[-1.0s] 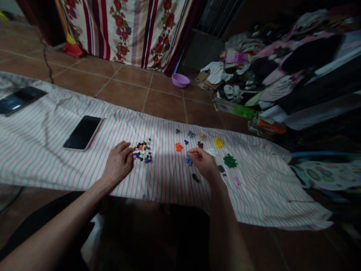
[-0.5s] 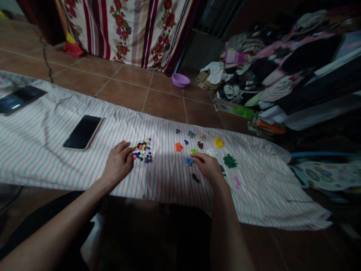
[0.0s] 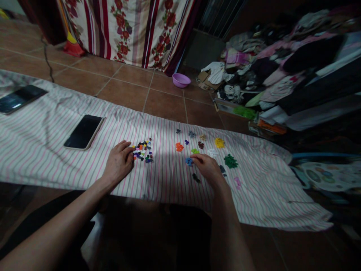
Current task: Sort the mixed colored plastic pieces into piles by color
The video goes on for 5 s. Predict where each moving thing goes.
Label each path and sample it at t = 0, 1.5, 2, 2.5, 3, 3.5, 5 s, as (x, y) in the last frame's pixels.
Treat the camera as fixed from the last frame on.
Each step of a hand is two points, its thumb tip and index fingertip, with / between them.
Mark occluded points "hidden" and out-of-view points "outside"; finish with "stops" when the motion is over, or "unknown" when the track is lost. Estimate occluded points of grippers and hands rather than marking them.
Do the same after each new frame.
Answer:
pile of mixed colored plastic pieces: (143, 151) (143, 151) (145, 150) (145, 151) (146, 152) (145, 152) (150, 147)
small blue plastic piece: hidden hidden hidden hidden hidden (152, 153) (190, 155)
left hand: (132, 152)/(135, 150) (141, 162)/(136, 144) (147, 154)/(146, 141) (159, 156)/(162, 148) (146, 157)/(146, 145) (145, 159)/(145, 145) (147, 156)/(153, 147)
right hand: (194, 159)/(190, 159) (151, 144)/(145, 142) (153, 146)/(150, 146) (164, 150)/(161, 149) (154, 154)/(149, 152) (155, 154)/(152, 154) (194, 158)/(190, 157)

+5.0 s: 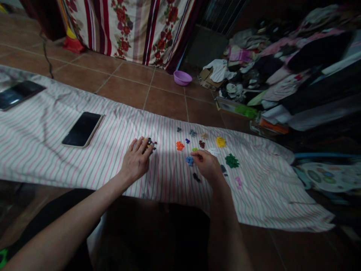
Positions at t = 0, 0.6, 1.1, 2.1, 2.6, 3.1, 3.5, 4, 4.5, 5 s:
left hand: (147, 155)/(153, 146) (148, 154)/(152, 145) (146, 159)/(140, 141) (146, 156)/(143, 142) (143, 155)/(142, 141) (128, 159)/(128, 157) (129, 158)/(128, 158) (130, 156)/(131, 156) (138, 160)/(137, 157) (140, 161)/(140, 155)
right hand: (195, 157)/(191, 156) (196, 158)/(191, 156) (182, 148)/(176, 147) (153, 145)/(149, 146) (154, 144)/(149, 146) (149, 156)/(146, 158) (146, 156)/(142, 156) (146, 156)/(141, 155) stops

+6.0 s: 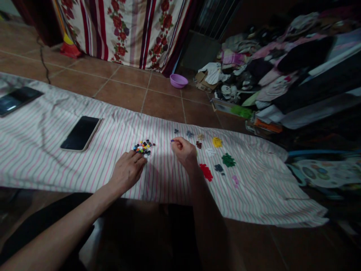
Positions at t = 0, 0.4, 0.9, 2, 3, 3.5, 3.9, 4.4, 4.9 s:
small purple plastic piece: (172, 141) (187, 141) (187, 141) (187, 141) (187, 141) (187, 141) (187, 141) (187, 141) hidden
small dark gray plastic piece: hidden hidden hidden hidden (142, 163) (152, 161) (153, 156) (154, 147) (166, 139)
left hand: (144, 163)/(144, 164) (146, 164)/(148, 165) (144, 162)/(146, 164) (135, 164)/(132, 149) (129, 160)/(132, 148) (129, 159)/(131, 148) (129, 159)/(131, 149) (130, 158)/(130, 147) (143, 159)/(140, 142)
right hand: (174, 143)/(172, 142) (191, 141)/(189, 139) (191, 142)/(189, 140) (151, 150)/(144, 146) (145, 165)/(142, 165) (154, 164)/(151, 163) (154, 160)/(153, 157) (155, 150)/(153, 148) (168, 141)/(166, 140)

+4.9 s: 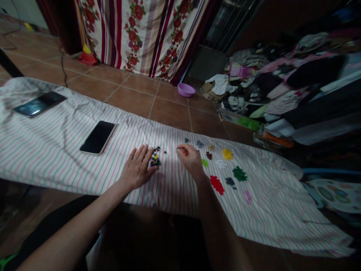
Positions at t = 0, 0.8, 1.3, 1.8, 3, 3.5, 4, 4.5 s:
pile of mixed colored plastic pieces: (155, 157) hidden hidden hidden (155, 161) (153, 164) stops
small dark gray plastic piece: (178, 148) (192, 140) (187, 141) hidden hidden hidden hidden hidden
left hand: (155, 166)/(153, 150) (166, 160)/(170, 153) (161, 165)/(165, 163) (154, 169)/(160, 159) (152, 176)/(161, 166) (147, 170)/(150, 156) (143, 161)/(145, 150) (139, 158)/(143, 151)
right hand: (180, 150)/(177, 149) (194, 142)/(191, 140) (189, 143)/(187, 142) (181, 145)/(179, 146) (169, 162)/(166, 162) (162, 156)/(159, 156) (163, 159)/(160, 159) (158, 171)/(157, 172)

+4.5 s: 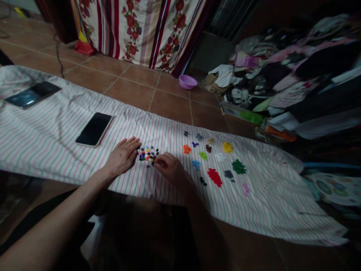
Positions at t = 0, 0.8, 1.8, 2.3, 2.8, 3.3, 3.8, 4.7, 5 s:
small dark gray plastic piece: hidden (155, 164) (159, 160) (175, 147) (189, 136) (187, 135) (187, 134) hidden hidden
left hand: (137, 151)/(141, 144) (138, 149)/(142, 143) (140, 149)/(143, 144) (144, 153)/(146, 145) (144, 153)/(146, 145) (143, 152)/(146, 145) stops
right hand: (156, 163)/(155, 164) (159, 166)/(156, 166) (161, 163)/(158, 162) (177, 151)/(174, 148) (192, 139)/(189, 137) (192, 136)/(188, 135) (191, 135)/(187, 133) (154, 148)/(151, 146) (155, 148)/(150, 147)

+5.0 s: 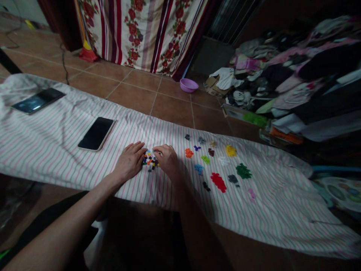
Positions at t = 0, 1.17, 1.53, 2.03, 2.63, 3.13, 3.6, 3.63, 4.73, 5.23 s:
small dark gray plastic piece: (153, 151) (155, 148) (156, 149) (160, 146) (188, 137) (190, 137) hidden hidden hidden hidden
left hand: (143, 155)/(148, 150) (145, 154)/(148, 150) (145, 154)/(148, 150) (145, 155)/(148, 150) (145, 155)/(148, 150) (145, 154)/(148, 150) (144, 154)/(147, 150) (144, 154)/(147, 150) (144, 171)/(141, 149) (145, 169)/(143, 148)
right hand: (156, 152)/(152, 151) (156, 151)/(154, 149) (157, 148)/(156, 151) (160, 144)/(159, 148) (191, 139)/(188, 137) (193, 139)/(190, 136) (193, 139)/(189, 135) (192, 139)/(188, 135) (159, 159)/(151, 156) (157, 157)/(153, 156)

